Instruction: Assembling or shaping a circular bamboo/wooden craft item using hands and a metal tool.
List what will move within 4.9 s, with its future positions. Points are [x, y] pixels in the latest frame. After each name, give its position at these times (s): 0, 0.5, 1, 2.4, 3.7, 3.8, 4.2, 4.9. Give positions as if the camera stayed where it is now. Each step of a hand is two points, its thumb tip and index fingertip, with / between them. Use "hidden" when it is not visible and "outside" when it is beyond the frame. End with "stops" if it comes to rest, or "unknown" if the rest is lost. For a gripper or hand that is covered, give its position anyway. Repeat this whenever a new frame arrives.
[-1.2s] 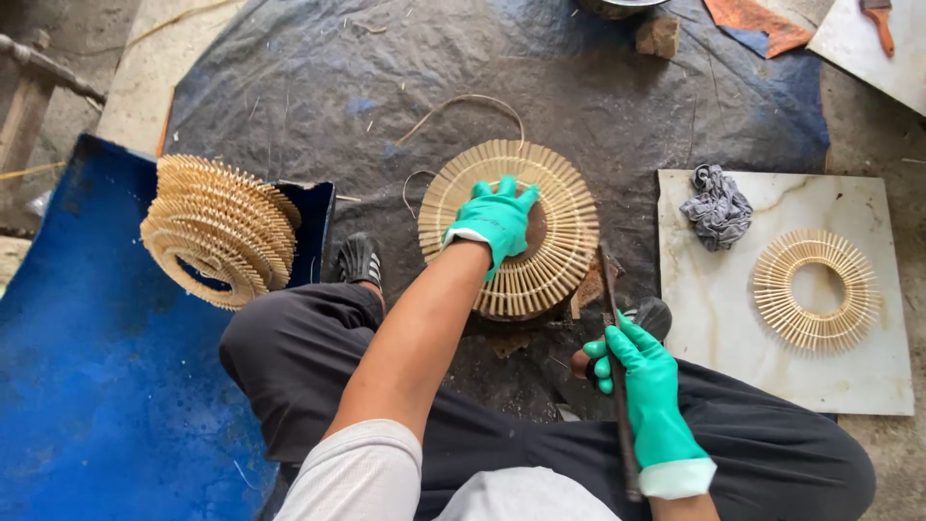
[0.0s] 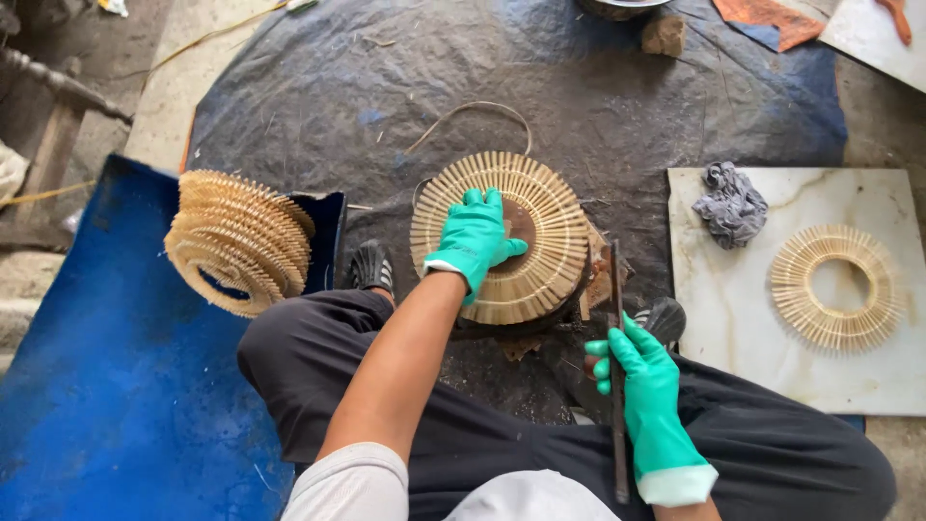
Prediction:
spoked bamboo ring: [499, 237] [521, 234] [527, 236] [528, 242] [531, 249] [531, 251] stops
long dark metal blade tool: [618, 370] [623, 374] [630, 375] [639, 379] [644, 390] [645, 392] [640, 387] [637, 390]
left hand: [519, 249]/[486, 195] [548, 264]/[552, 203] [548, 266]/[564, 214] [561, 274]/[560, 210] [558, 285]/[560, 216] [558, 287]/[563, 217] [565, 280]/[566, 221] [555, 291]/[558, 224]
right hand: [611, 334]/[607, 318] [619, 333]/[615, 320] [627, 333]/[621, 320] [636, 340]/[630, 329] [640, 345]/[632, 332] [638, 346]/[631, 332] [638, 347]/[631, 332] [629, 344]/[622, 330]

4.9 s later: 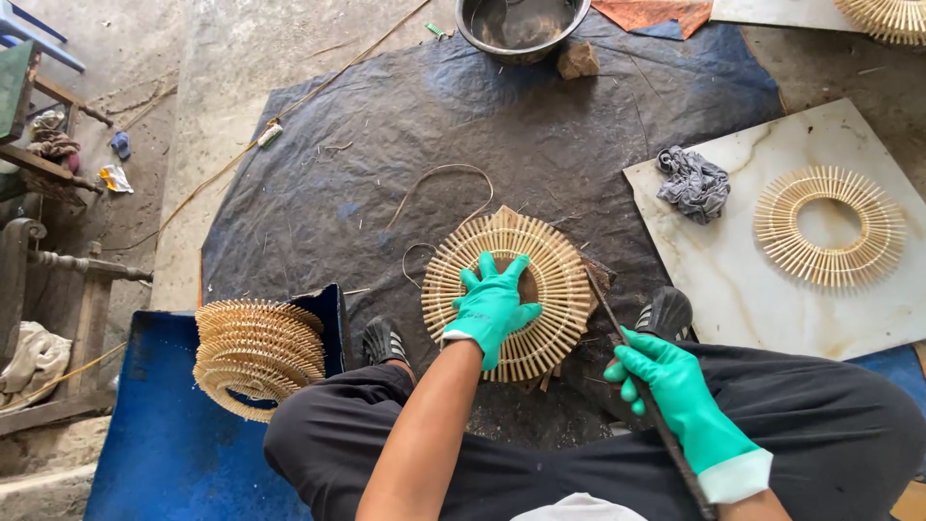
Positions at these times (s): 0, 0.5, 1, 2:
long dark metal blade tool: [647, 391] [633, 389] [630, 377] [550, 248]
left hand: [538, 319]/[523, 258] [512, 334]/[475, 275] [493, 335]/[459, 292] [434, 332]/[433, 319]
right hand: [623, 348]/[614, 336] [613, 343]/[604, 328] [609, 340]/[602, 328] [522, 267]/[530, 240]

